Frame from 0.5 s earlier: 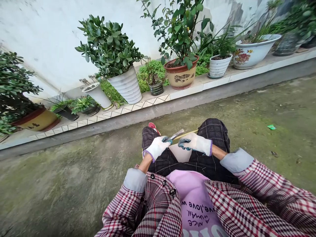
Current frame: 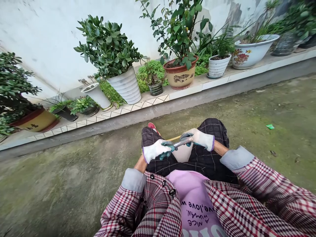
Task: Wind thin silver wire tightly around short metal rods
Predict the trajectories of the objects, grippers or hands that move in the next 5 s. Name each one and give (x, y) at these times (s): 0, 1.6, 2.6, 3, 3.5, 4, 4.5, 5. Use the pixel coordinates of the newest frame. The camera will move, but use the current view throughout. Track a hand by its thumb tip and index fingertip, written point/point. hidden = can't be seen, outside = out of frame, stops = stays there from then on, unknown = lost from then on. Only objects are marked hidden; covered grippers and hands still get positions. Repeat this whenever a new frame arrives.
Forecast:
short metal rod with wire coil: (176, 145) (176, 150) (173, 142) (169, 136) (168, 136) (165, 133) stops
left hand: (173, 148)/(174, 148) (165, 147)/(166, 157) (171, 147)/(172, 145) (170, 140)/(169, 142) (169, 140)/(169, 140) (166, 137)/(166, 137) stops

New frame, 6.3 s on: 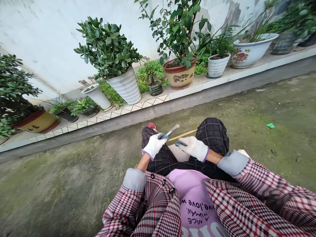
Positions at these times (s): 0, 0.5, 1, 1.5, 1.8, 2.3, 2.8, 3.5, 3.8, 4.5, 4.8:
short metal rod with wire coil: (166, 136) (162, 134) (158, 132) (164, 135) (166, 136) (166, 136) (167, 138) (170, 146) (169, 142) stops
thin silver wire: (173, 130) (172, 128) (171, 126) (175, 128) (173, 129) (174, 129) (174, 133) (178, 132) (179, 132) (176, 135) hidden
right hand: (179, 144)/(181, 146) (180, 144)/(179, 145) (182, 134)/(183, 135) (182, 130)/(181, 128) (178, 132)/(176, 128) (178, 132)/(177, 129) (178, 136)/(178, 136) (180, 138)/(179, 138) (186, 129)/(185, 130) (181, 137)/(178, 136) (181, 138)/(178, 137)

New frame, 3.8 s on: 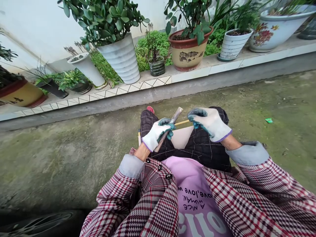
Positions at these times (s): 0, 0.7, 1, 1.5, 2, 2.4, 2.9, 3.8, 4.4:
short metal rod with wire coil: (169, 128) (169, 129) (169, 130) (172, 133) (170, 137) (172, 129) (170, 138) (168, 127) (168, 128)
left hand: (174, 127)/(173, 124) (175, 127)/(175, 122) (176, 130)/(175, 126) (180, 134)/(181, 131) (184, 133)/(183, 132) (180, 131)/(179, 132) (185, 134)/(184, 132) (176, 126)/(175, 128) (171, 127)/(177, 122)
right hand: (190, 117)/(189, 117) (183, 125)/(180, 123) (183, 126)/(179, 124) (183, 129)/(180, 128) (181, 130)/(178, 130) (187, 124)/(183, 122) (182, 130)/(177, 130) (183, 130)/(181, 128) (192, 121)/(190, 121)

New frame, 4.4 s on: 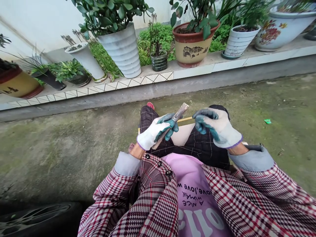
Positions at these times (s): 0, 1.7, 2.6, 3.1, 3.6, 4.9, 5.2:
short metal rod with wire coil: (171, 124) (180, 134) (179, 138) (174, 127) (176, 136) (176, 126) (166, 125)
left hand: (175, 123)/(180, 118) (171, 134)/(173, 131) (185, 142)/(187, 134) (178, 129)/(179, 125) (183, 141)/(186, 134) (180, 131)/(180, 125) (171, 127)/(171, 124)
right hand: (196, 117)/(193, 118) (189, 126)/(185, 127) (191, 133)/(192, 136) (184, 131)/(183, 134) (188, 127)/(185, 130) unknown

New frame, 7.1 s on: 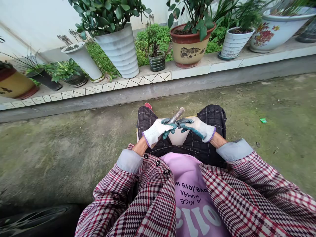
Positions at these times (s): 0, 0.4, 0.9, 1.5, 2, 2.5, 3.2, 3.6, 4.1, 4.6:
short metal rod with wire coil: (169, 124) (166, 130) (172, 130) (162, 126) (168, 123) (169, 133) (163, 127) (172, 129) (164, 129) (171, 129)
left hand: (176, 127)/(174, 127) (172, 130)/(171, 129) (168, 134)/(168, 131) (169, 128)/(169, 128) (173, 126)/(173, 122) (173, 137)/(173, 134) (167, 127)/(167, 126) (176, 132)/(177, 128) (169, 129)/(170, 126) (177, 134)/(175, 134)
right hand: (179, 126)/(178, 127) (180, 130)/(181, 131) (180, 127)/(180, 129) (179, 130)/(179, 133) (179, 125)/(180, 128) (183, 125)/(183, 127) (177, 134)/(179, 137) (183, 122)/(184, 125) (179, 135)/(179, 137) (180, 125)/(178, 127)

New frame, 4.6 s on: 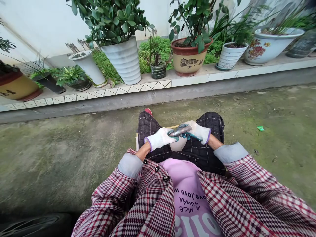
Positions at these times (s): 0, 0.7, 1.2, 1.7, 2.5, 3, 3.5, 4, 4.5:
short metal rod with wire coil: (171, 134) (173, 136) (161, 131) (160, 119) (147, 115) (151, 114) (148, 116) (144, 118) (145, 119)
short metal rod: hidden hidden hidden hidden hidden hidden (169, 137) (169, 137) (169, 128)
thin silver wire: hidden hidden hidden (172, 119) (167, 117) (166, 115) (160, 118) hidden hidden
left hand: (177, 139)/(175, 140) (174, 138)/(175, 137) (165, 129)/(166, 130) (170, 120)/(169, 120) (155, 109)/(153, 112) (160, 110)/(158, 111) (154, 115)/(152, 117) (151, 117)/(152, 120) (153, 116)/(151, 122)
right hand: (179, 130)/(178, 132) (184, 126)/(183, 128) (176, 135)/(178, 136) (182, 127)/(180, 129) (207, 115)/(208, 118) (200, 110)/(199, 112) (191, 115)/(190, 114) (167, 133)/(169, 134) (166, 128)/(169, 128)

